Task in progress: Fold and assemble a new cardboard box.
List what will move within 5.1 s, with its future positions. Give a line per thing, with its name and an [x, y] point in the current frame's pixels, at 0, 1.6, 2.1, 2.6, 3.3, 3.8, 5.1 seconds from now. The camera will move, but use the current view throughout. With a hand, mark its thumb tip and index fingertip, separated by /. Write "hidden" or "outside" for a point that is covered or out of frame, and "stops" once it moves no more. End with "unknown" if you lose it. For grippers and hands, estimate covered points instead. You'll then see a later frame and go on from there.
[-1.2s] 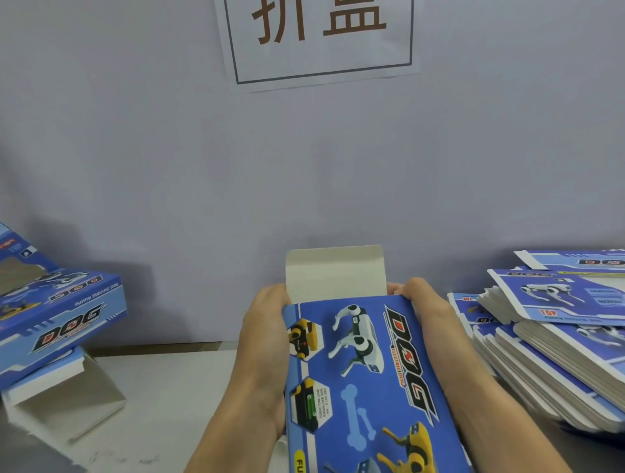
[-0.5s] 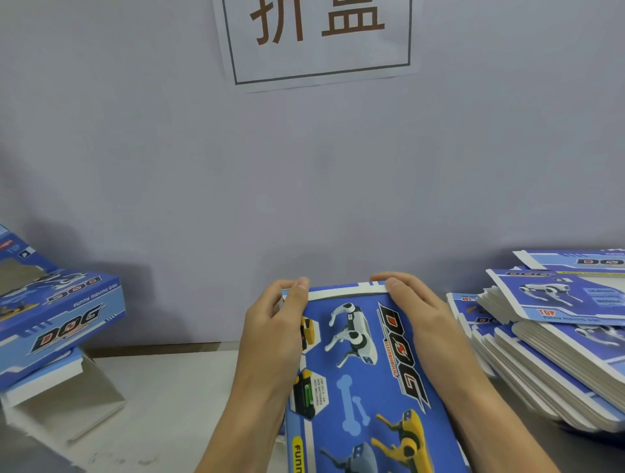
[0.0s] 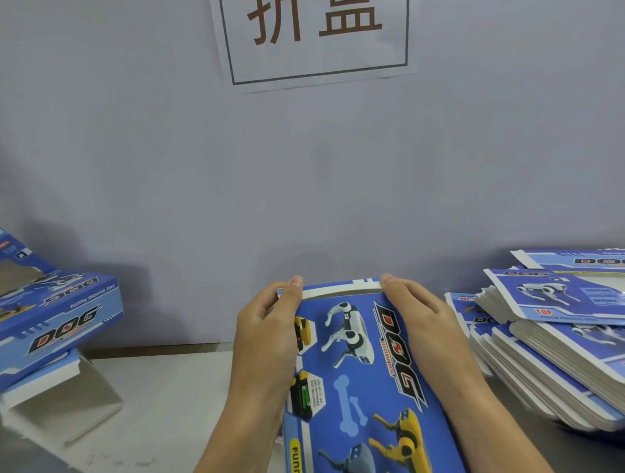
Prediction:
blue robot dog cardboard box: [359, 380] [352, 389] [306, 337] [245, 282] [349, 321] [338, 383] [341, 406]
left hand: [300, 275]/[309, 310] [342, 302]/[337, 301] [234, 273]/[243, 274] [207, 328]/[198, 337] [265, 301]/[264, 318] [313, 294]/[299, 278] [292, 308]/[304, 309]

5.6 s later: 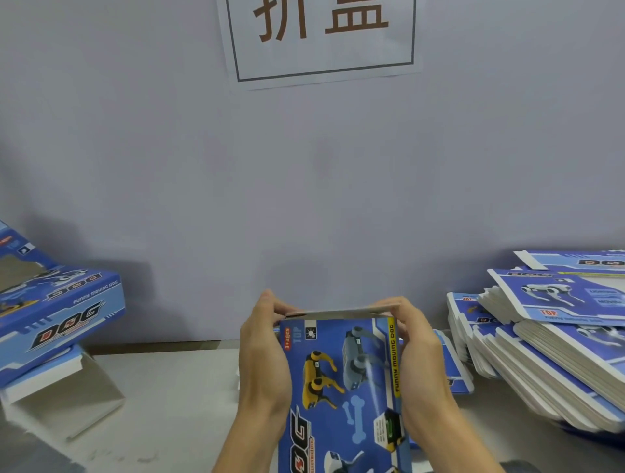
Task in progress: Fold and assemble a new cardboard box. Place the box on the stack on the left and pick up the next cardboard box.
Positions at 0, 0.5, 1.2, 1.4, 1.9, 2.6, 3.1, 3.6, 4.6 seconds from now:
blue robot dog cardboard box: [342, 402] [336, 399] [332, 419] [353, 430] [346, 427] [366, 383] [71, 250] stops
blue robot dog cardboard box: [451, 369] [451, 369] [451, 369] [451, 369] [451, 369] [451, 369] [451, 369] [351, 380] [334, 292]
left hand: [275, 295]/[306, 323] [269, 301]/[285, 299] [300, 338]/[298, 331] [322, 337]/[324, 321] [322, 347]/[324, 342] [303, 449]/[334, 351] [257, 311]/[256, 301] [319, 432]/[326, 383] [301, 313]/[270, 269]
right hand: [386, 305]/[358, 314] [355, 322]/[357, 283] [362, 310]/[341, 326] [367, 339]/[354, 334] [365, 348]/[355, 341] [457, 313]/[442, 300] [383, 342]/[375, 326] [339, 420]/[333, 384] [379, 306]/[365, 313]

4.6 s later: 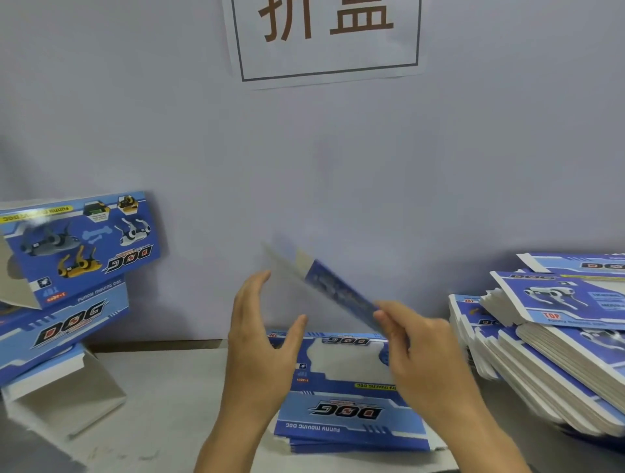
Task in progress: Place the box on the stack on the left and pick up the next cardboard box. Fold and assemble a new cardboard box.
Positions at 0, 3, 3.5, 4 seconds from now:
blue robot dog cardboard box: [337, 293] [356, 388] [358, 388] [356, 381]
left hand: [303, 313]/[273, 269] [315, 331]/[309, 306] [351, 315]/[328, 300] [335, 305]/[326, 306]
right hand: [382, 307]/[367, 314] [363, 315]/[367, 312] [367, 315]/[368, 312] [368, 301]/[360, 293]

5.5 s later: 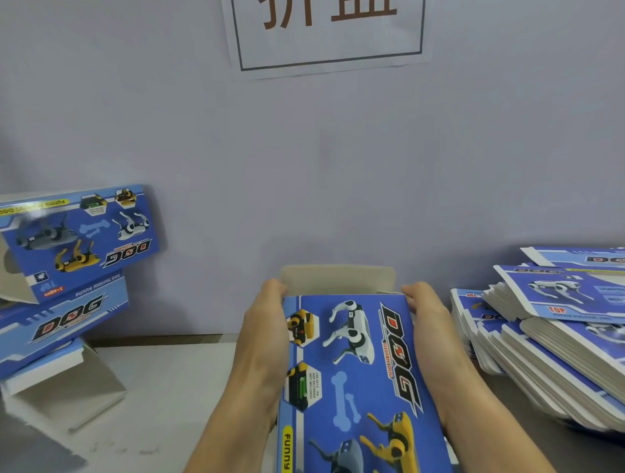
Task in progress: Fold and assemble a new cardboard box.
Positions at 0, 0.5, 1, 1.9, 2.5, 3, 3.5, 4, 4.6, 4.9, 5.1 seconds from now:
blue robot dog cardboard box: [353, 388] [377, 381] [390, 417] [398, 431] [379, 379] [368, 329] [362, 337] [352, 357] [343, 361] [339, 355] [339, 353]
left hand: [286, 287]/[306, 312] [286, 293]/[306, 311] [304, 321]/[312, 329] [338, 345]/[343, 340] [277, 275]/[276, 273] [371, 287]/[321, 199] [360, 275]/[303, 217] [281, 243]/[293, 275] [254, 247]/[298, 248] [303, 243]/[303, 241] [309, 234]/[301, 237]
right hand: [394, 291]/[379, 327] [394, 271]/[375, 294] [388, 298]/[358, 328] [373, 349]/[360, 332] [395, 290]/[381, 306] [417, 242]/[420, 212] [400, 247]/[390, 213] [395, 234]/[363, 252] [422, 253]/[372, 261] [385, 262]/[362, 247] [377, 262]/[370, 245]

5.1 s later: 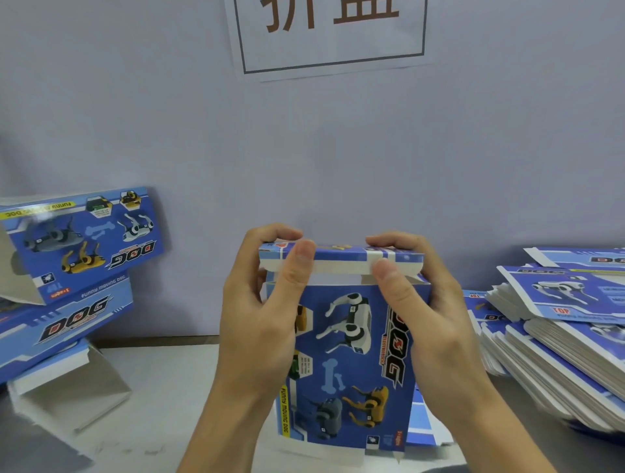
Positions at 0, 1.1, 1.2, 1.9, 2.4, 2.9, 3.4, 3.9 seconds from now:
blue robot dog cardboard box: [344, 353] [348, 353] [348, 353] [344, 358] [326, 327] [276, 261] [347, 333] [327, 383]
left hand: [314, 235]/[306, 238] [302, 254]/[324, 260] [298, 267]/[317, 260] [344, 294]/[343, 283] [288, 265]/[282, 241] [201, 264]/[212, 278] [286, 278]/[255, 265] [308, 294]/[282, 254]
right hand: [381, 263]/[374, 246] [390, 264]/[382, 265] [384, 270]/[377, 260] [388, 291]/[363, 291] [380, 265]/[387, 243] [336, 282]/[324, 314] [375, 301]/[405, 269] [355, 343]/[371, 264]

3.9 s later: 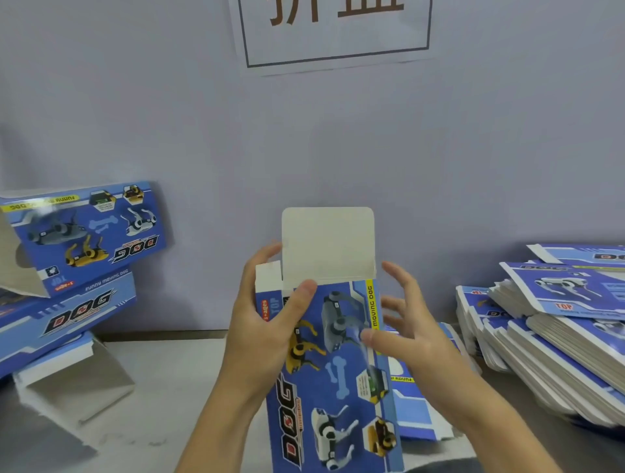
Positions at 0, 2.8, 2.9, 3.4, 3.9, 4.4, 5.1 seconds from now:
blue robot dog cardboard box: [330, 375] [357, 416] [352, 414] [356, 418] [365, 397] [355, 357] [364, 382]
left hand: [311, 288]/[285, 248] [322, 319]/[327, 317] [319, 320]/[323, 310] [323, 315]/[328, 301] [334, 283]/[347, 304] [326, 277]/[307, 241] [313, 270]/[313, 279]
right hand: [357, 336]/[374, 258] [375, 325]/[362, 317] [373, 326]/[358, 320] [373, 316]/[365, 302] [419, 293]/[421, 275] [394, 259]/[375, 233] [381, 275]/[374, 282]

